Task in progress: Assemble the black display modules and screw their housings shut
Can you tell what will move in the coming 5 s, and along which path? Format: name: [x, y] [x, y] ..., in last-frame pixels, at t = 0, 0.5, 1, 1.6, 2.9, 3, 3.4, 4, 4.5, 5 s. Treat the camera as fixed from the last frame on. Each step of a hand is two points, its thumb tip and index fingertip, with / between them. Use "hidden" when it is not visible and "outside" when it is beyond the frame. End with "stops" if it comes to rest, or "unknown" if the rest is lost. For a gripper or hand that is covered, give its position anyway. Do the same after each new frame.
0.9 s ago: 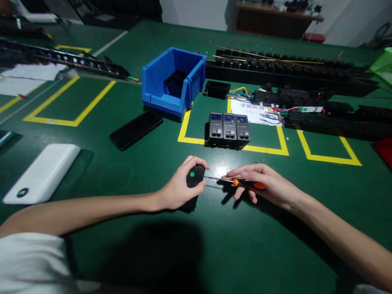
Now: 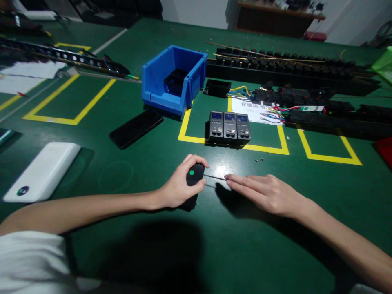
right hand: [246, 191]/[228, 185] [246, 180]/[233, 177] [237, 180]/[228, 177] [240, 189]/[229, 182] [236, 185]/[230, 180] [237, 187]/[230, 180] [242, 188]/[232, 182] [236, 177]/[227, 175] [242, 189]/[229, 180] [244, 190]/[230, 184]

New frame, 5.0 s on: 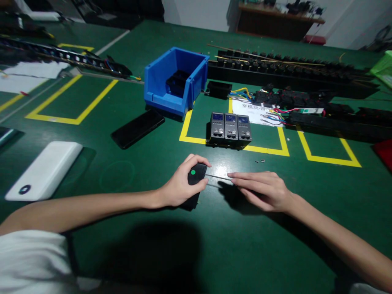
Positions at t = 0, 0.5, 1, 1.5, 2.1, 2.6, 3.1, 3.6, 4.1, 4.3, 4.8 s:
orange and black screwdriver: [235, 180] [236, 179] [237, 182] [237, 179] [237, 178] [236, 180] [235, 167] [236, 171] stops
right hand: [245, 191]/[231, 184] [234, 181]/[227, 182] [240, 186]/[230, 178] [238, 179]/[231, 177] [234, 184]/[232, 182] [237, 184]/[233, 181] [252, 158]/[246, 162] [246, 173]/[247, 170] [249, 172]/[245, 168] [244, 171]/[242, 171] [243, 179]/[244, 175]

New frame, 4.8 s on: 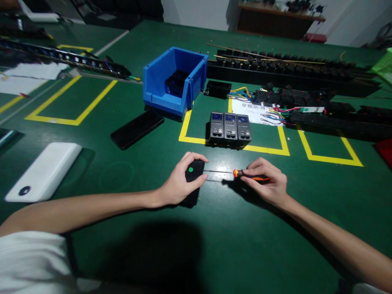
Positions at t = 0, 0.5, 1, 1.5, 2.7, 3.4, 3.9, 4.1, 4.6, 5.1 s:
right hand: [242, 179]/[243, 175] [244, 175]/[243, 174] [245, 178]/[252, 176] [244, 176]/[248, 171] [246, 174]/[249, 171] [246, 173]/[249, 170] [246, 174]/[249, 171] [245, 172]/[246, 171] [243, 179]/[248, 178] [249, 173]/[246, 178]

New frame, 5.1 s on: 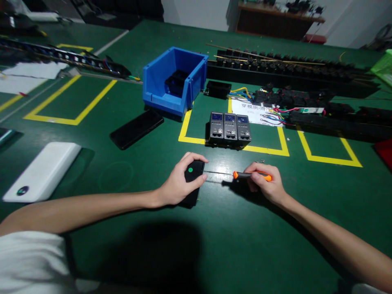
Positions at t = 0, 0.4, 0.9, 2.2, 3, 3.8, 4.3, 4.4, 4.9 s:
right hand: [248, 174]/[245, 179] [240, 181]/[245, 179] [255, 172]/[251, 184] [244, 181]/[249, 178] stops

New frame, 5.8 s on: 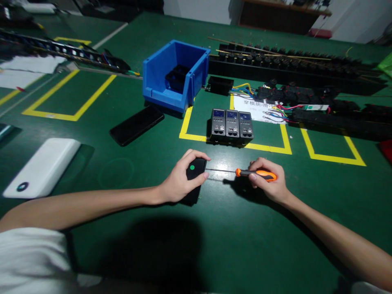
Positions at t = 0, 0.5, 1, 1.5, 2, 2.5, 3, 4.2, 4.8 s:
right hand: [248, 176]/[252, 176] [247, 177]/[251, 175] [244, 179]/[249, 174] [246, 174]/[245, 167] [245, 176]/[246, 170] [253, 170]/[247, 167] [242, 176]/[243, 171] [243, 177]/[245, 173] [247, 172]/[247, 177]

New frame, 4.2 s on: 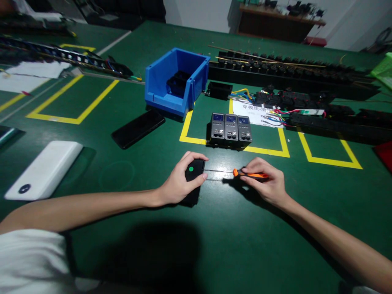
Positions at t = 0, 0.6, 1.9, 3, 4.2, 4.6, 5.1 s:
black display module housing: [194, 181] [193, 182] [193, 182] [187, 190] [195, 168] stops
orange and black screwdriver: [236, 172] [236, 173] [242, 162] [221, 192] [235, 172] [232, 174] [233, 176]
left hand: [206, 174]/[207, 161] [206, 174]/[206, 161] [206, 177]/[204, 159] [211, 201]/[190, 179] [206, 171]/[205, 144] [205, 168]/[198, 145] [206, 171]/[200, 146]
right hand: [241, 179]/[243, 175] [245, 175]/[246, 180] [247, 169]/[249, 165] [212, 204]/[210, 194] [236, 179]/[234, 170] [236, 181]/[230, 172] [237, 181]/[230, 171]

